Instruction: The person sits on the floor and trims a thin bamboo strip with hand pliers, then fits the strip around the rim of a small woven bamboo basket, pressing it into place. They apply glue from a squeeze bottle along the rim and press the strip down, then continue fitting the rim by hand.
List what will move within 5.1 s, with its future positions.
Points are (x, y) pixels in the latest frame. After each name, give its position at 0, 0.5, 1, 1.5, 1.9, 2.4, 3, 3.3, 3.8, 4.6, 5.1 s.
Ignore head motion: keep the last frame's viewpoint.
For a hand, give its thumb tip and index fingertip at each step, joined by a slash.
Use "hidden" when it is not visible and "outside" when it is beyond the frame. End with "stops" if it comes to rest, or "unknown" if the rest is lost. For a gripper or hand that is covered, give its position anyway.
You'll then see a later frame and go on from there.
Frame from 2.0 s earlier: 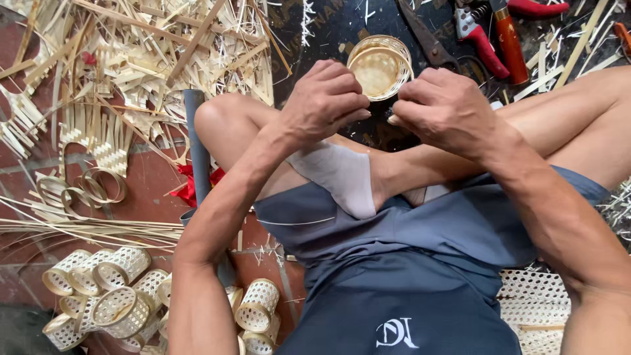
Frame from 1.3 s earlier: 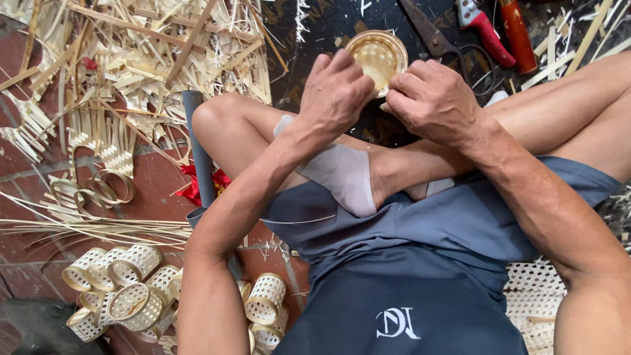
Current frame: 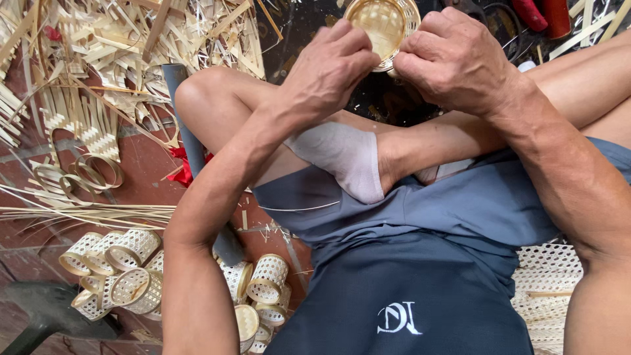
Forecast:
small woven bamboo basket: (382, 32) (373, 27) (369, 24) (379, 36) (369, 70) (380, 66) (382, 70) (397, 64) (404, 63) (424, 88) (430, 102)
left hand: (371, 73)/(378, 63) (352, 66)/(348, 59) (349, 76)/(369, 62) (358, 79)/(350, 73) (350, 115)/(362, 74) (350, 48)/(351, 46) (356, 43)/(356, 42) (360, 56)/(361, 40) (388, 81)/(370, 38) (405, 97)/(402, 54) (408, 113)/(408, 68)
right hand: (406, 70)/(405, 60) (373, 59)/(384, 57) (382, 60)/(384, 38) (403, 68)/(409, 65) (394, 87)/(392, 64) (399, 40)/(409, 47) (394, 48)/(404, 44) (410, 70)/(427, 58) (426, 68)/(440, 59) (416, 122)/(412, 108) (420, 144)/(421, 126)

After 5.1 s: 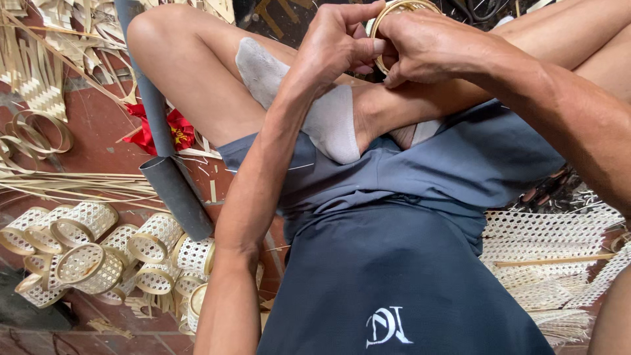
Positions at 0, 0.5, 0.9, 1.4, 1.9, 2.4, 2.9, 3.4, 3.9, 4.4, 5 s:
small woven bamboo basket: (407, 35) (398, 23) (338, 100) (335, 123) (336, 119) (336, 117) (343, 121) (333, 118) (328, 102) stops
left hand: (384, 47)/outside (365, 34)/outside (309, 113)/(303, 58) (318, 164)/(319, 160) (316, 156)/(318, 147) (325, 174)/(324, 147) (318, 188)/(324, 170) (317, 172)/(320, 157) (311, 147)/(315, 130) (310, 154)/(309, 143) (309, 159)/(313, 139)
right hand: (396, 84)/(397, 65) (440, 37)/(442, 1) (374, 127)/(374, 91) (380, 167)/(370, 156) (382, 166)/(379, 160) (370, 157)/(363, 141) (409, 114)/(411, 93) (357, 159)/(354, 135) (354, 147)/(346, 128) (358, 140)/(361, 130) (368, 134)/(357, 128)

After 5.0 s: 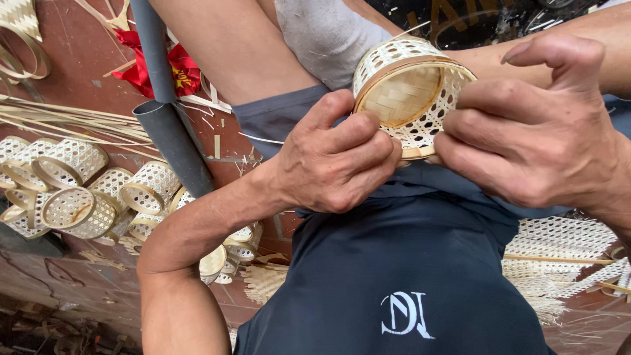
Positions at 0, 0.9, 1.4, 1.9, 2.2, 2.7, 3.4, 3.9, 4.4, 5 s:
small woven bamboo basket: (412, 98) (431, 96) (420, 131) (426, 58) outside outside outside outside outside outside
left hand: (372, 165)/(385, 143) (367, 152)/(369, 138) (414, 157)/(395, 88) (369, 52)/outside outside outside outside outside outside outside
right hand: (455, 144)/(443, 135) (468, 158)/(450, 143) (465, 101)/(473, 84) (486, 83)/(530, 13) outside outside outside outside outside outside

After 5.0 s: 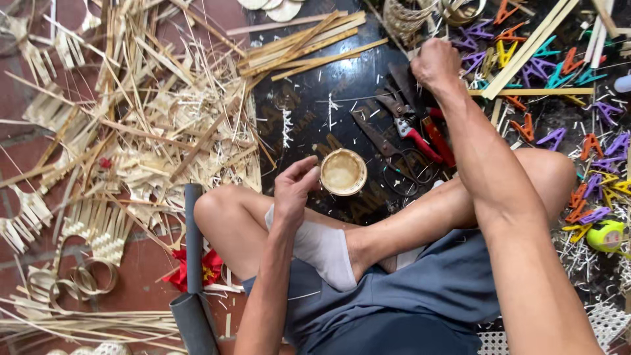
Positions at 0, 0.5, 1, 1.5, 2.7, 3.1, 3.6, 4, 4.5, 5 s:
small woven bamboo basket: (343, 173) (343, 173) (343, 173) (343, 173) (360, 191) (355, 202) (365, 202) (368, 199) (370, 194) (375, 199)
thin bamboo strip: hidden (477, 57) (392, 132) (314, 170) (388, 187) hidden hidden hidden hidden (376, 165)
left hand: (317, 170)/(316, 159) (316, 175)/(317, 165) (377, 201)/(382, 194) (325, 182)/(331, 173) (338, 188)/(338, 176) (348, 200)/(345, 191) (342, 200)/(349, 186) (353, 193)/(356, 178) (362, 200)/(353, 192) (364, 199)/(353, 190)
right hand: (419, 54)/(426, 60) (469, 66)/(468, 62) (390, 169)/(393, 162) (364, 205)/(365, 202) (412, 191)/(397, 184) (381, 190)/(370, 186) (368, 180)/(361, 179) (385, 173)/(379, 175) (380, 195)/(384, 185) (387, 173)/(385, 170)

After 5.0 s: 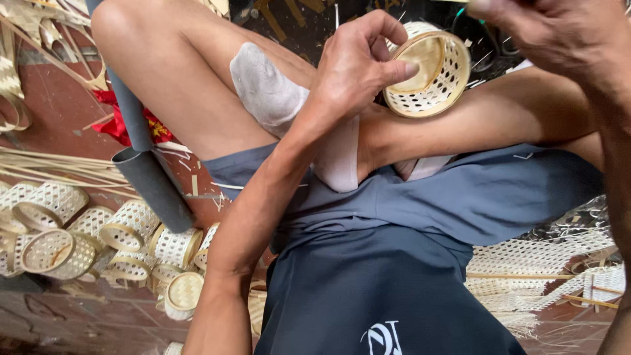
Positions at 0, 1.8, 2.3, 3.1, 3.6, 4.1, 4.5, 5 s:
small woven bamboo basket: (426, 71) (428, 77) (419, 86) (408, 79) (413, 93) (425, 79) (424, 89) (410, 92)
thin bamboo strip: (456, 2) (419, 49) hidden hidden hidden (402, 56) (593, 136) (401, 54)
left hand: (411, 69)/(397, 48) (407, 55)/(407, 52) (407, 57)/(405, 57) (380, 77)/(381, 69) (387, 82)/(385, 79) (389, 76)/(386, 71) (407, 61)/(405, 59) (383, 67)/(385, 65)

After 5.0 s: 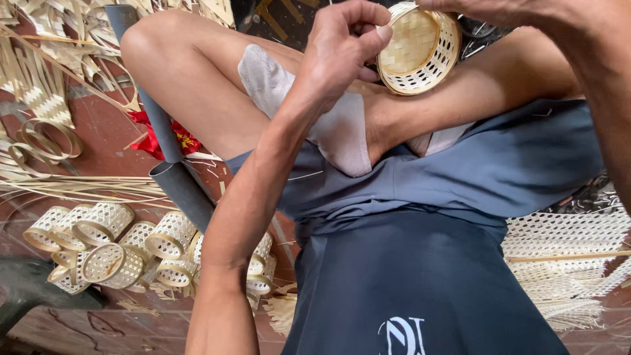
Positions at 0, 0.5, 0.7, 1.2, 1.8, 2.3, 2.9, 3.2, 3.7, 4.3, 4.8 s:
small woven bamboo basket: (418, 49) (414, 58) (404, 54) (400, 55) (407, 57) (406, 48) (408, 31) (415, 37) (414, 53) (425, 40) (426, 50)
thin bamboo strip: (404, 15) (417, 11) outside outside (494, 10) (563, 21) (500, 9) (468, 3) outside (418, 11) (593, 43)
left hand: (386, 29)/(389, 28) (387, 30)/(388, 32) (382, 41)/(381, 35) (378, 58)/(377, 53) (376, 47)/(374, 44) (389, 23)/(387, 27) (378, 24)/(379, 23) (390, 42)/(391, 39) (388, 43)/(388, 41) (389, 37)/(387, 34) (414, 20)/(406, 24)
right hand: (434, 2)/(438, 7) outside (392, 35)/(383, 32) (387, 34)/(386, 27) (404, 3)/outside (419, 8)/(424, 10) (435, 5)/(432, 8) (397, 26)/(397, 21) (430, 36)/(431, 27) (435, 1)/outside (439, 12)/(440, 18)

